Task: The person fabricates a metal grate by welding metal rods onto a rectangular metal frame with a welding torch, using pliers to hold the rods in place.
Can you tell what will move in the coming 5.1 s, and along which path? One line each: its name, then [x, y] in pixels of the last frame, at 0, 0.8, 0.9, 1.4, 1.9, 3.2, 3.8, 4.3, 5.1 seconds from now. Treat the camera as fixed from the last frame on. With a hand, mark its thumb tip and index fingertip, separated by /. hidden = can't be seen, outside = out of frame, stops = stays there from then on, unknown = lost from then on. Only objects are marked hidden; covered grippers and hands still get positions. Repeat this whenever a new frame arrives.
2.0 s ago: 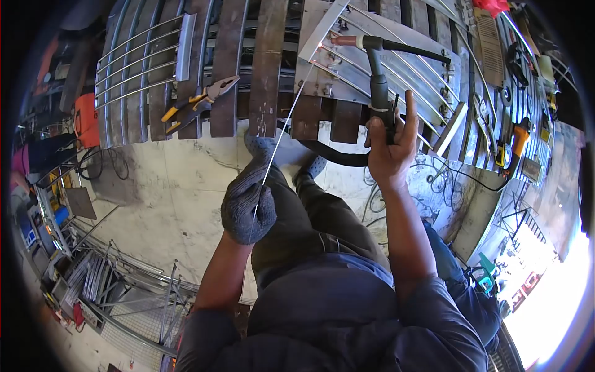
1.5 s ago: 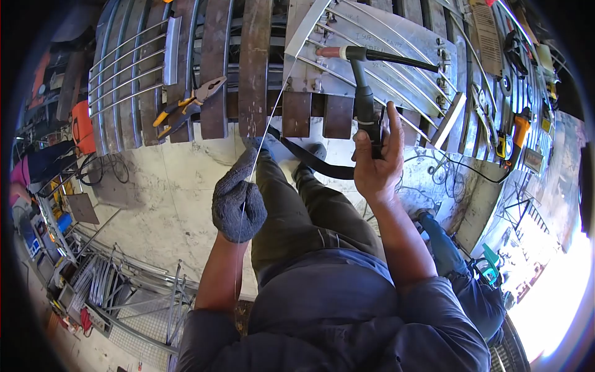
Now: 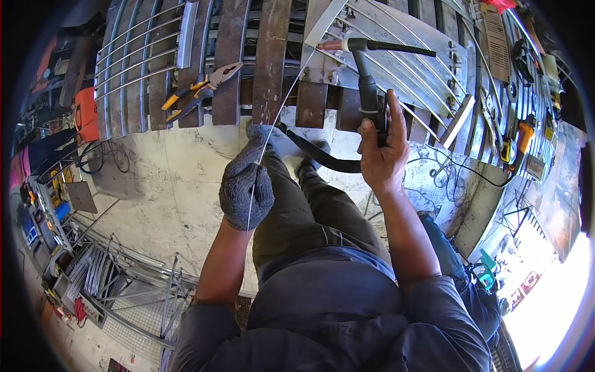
black TIG welding torch: [368, 91] [367, 91] [368, 92] [367, 93] [367, 94] [365, 95] [391, 127] [210, 8] [195, 28]
thin welding filler rod: [269, 138] [269, 138] [269, 138] [268, 137] [266, 139] [273, 136] [160, 174] [71, 74] hidden
left hand: [262, 166]/[261, 151] [263, 165]/[260, 154] [262, 165]/[260, 150] [261, 164]/[259, 153] [262, 164]/[255, 160] [263, 169]/[263, 158] [167, 181]/[163, 174] [90, 83]/[92, 67] [137, 12]/[143, 9]
right hand: [366, 122]/[392, 94] [367, 122]/[391, 93] [367, 123]/[393, 95] [365, 123]/[390, 96] [367, 125]/[384, 94] [367, 127]/[394, 97] [386, 167]/[414, 135] [187, 42]/outside [171, 56]/[222, 17]

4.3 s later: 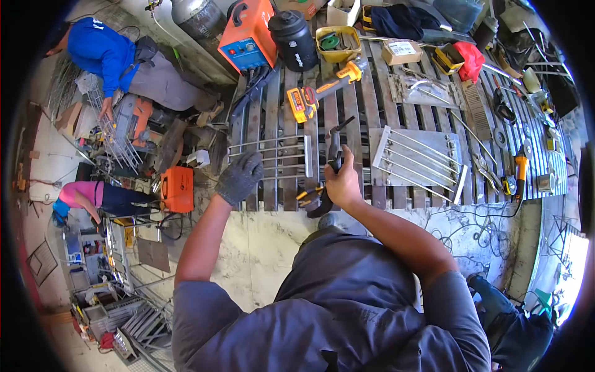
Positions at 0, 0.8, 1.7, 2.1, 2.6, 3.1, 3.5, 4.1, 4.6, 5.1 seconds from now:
black TIG welding torch: [335, 152] [319, 158] [315, 169] stops
five-rod metal grate: [420, 166] [420, 166] [420, 166] [422, 167] [427, 160] [474, 109] [483, 101] [427, 148] [419, 153] [420, 154]
left hand: [257, 171]/[260, 162] [263, 129]/[265, 127] [400, 188]/[418, 170] [419, 181]/[437, 154] [426, 172]/[442, 143] [499, 129]/[476, 80] [511, 130]/[490, 72] [395, 187]/[387, 177] [375, 157]/[374, 135] [377, 167]/[377, 134]
right hand: [329, 168]/[348, 148] [308, 170]/[332, 152] [366, 260]/[371, 242] [505, 223]/[509, 216] [531, 209]/[534, 204] [537, 189]/[542, 186] [523, 196]/[524, 173] [440, 167]/[433, 142] [425, 181]/[418, 147] [425, 182]/[420, 150]

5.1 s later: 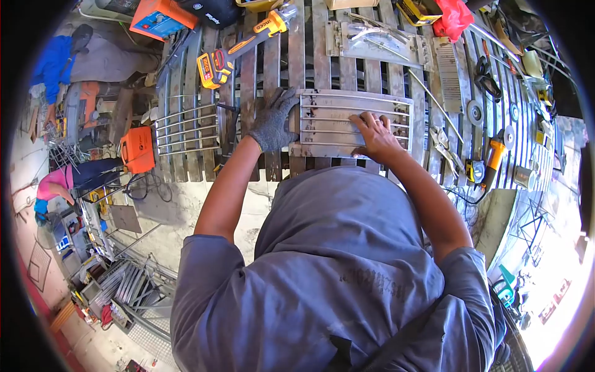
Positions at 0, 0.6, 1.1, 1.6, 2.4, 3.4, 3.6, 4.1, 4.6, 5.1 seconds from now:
left hand: [296, 136]/[297, 97] [298, 158]/[297, 102] [300, 154]/[298, 97] [301, 155]/[300, 101] [303, 155]/[299, 113] [301, 154]/[298, 107] [308, 154]/[301, 105] [323, 152]/[315, 98] [360, 149]/[362, 101] [354, 158]/[358, 117]
right hand: [356, 155]/[353, 117] [360, 159]/[362, 130] [372, 146]/[366, 132] [372, 152]/[367, 134] [370, 152]/[364, 134] [370, 152]/[364, 134] [371, 150]/[364, 134] [352, 139]/[359, 114] [355, 126]/[364, 97] [358, 149]/[360, 123]

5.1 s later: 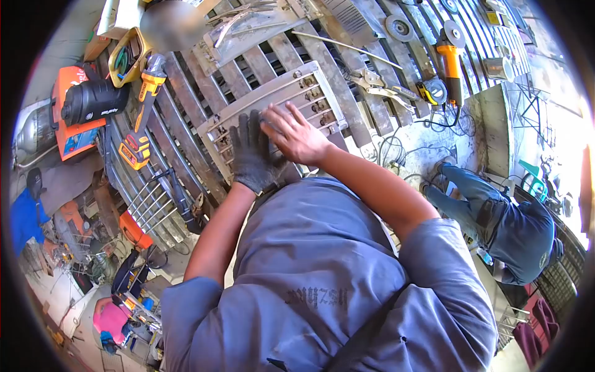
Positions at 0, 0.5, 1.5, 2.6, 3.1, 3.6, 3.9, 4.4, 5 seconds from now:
left hand: [287, 154]/[263, 115] [287, 153]/[263, 123] [287, 149]/[260, 115] [305, 146]/[280, 120] [301, 146]/[282, 124] [300, 148]/[282, 128] [302, 147]/[282, 129] [304, 146]/[284, 124] [292, 117]/[250, 94]
right hand: [280, 146]/[265, 123] [292, 145]/[275, 127] [321, 156]/[307, 143] [370, 100]/[373, 80] [371, 98]/[371, 80] [376, 95]/[373, 80] [368, 93]/[365, 79] [379, 98]/[371, 80] [379, 100]/[371, 79]

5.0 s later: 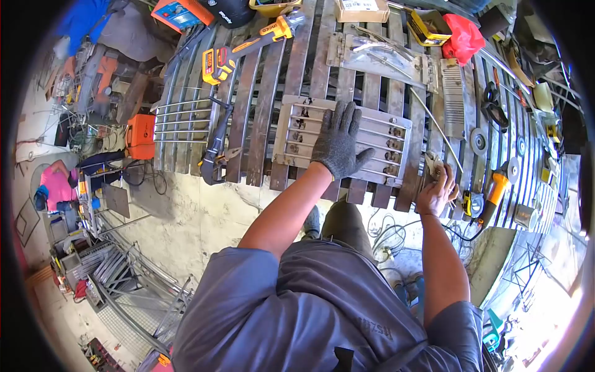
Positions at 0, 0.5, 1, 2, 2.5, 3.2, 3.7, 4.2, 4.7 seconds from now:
left hand: [374, 148]/[358, 105] [364, 174]/[362, 118] [365, 179]/[372, 123] [347, 184]/[353, 154] stops
right hand: [435, 185]/[440, 165] [428, 176]/[441, 165] [434, 181]/[442, 165] [433, 179]/[441, 168] [432, 177]/[441, 166] [434, 185]/[442, 168] [431, 180]/[439, 168] [426, 176]/[439, 164] [431, 176]/[442, 166]

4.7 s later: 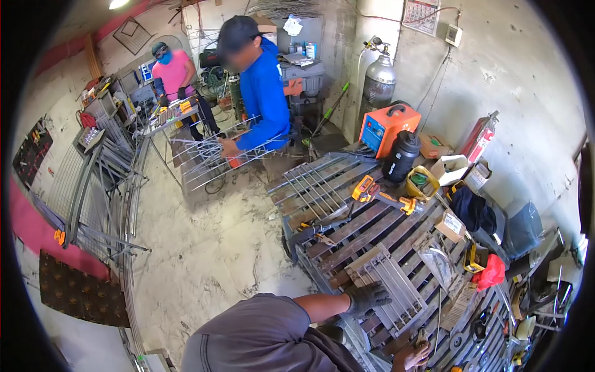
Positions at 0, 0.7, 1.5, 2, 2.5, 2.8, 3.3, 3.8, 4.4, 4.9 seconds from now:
left hand: [371, 313]/[391, 298] [373, 314]/[390, 299] [387, 309]/[406, 292] [394, 298]/[404, 276] [380, 315]/[394, 294] [365, 321]/[384, 303] [366, 323]/[386, 305] [351, 320]/[381, 314] stops

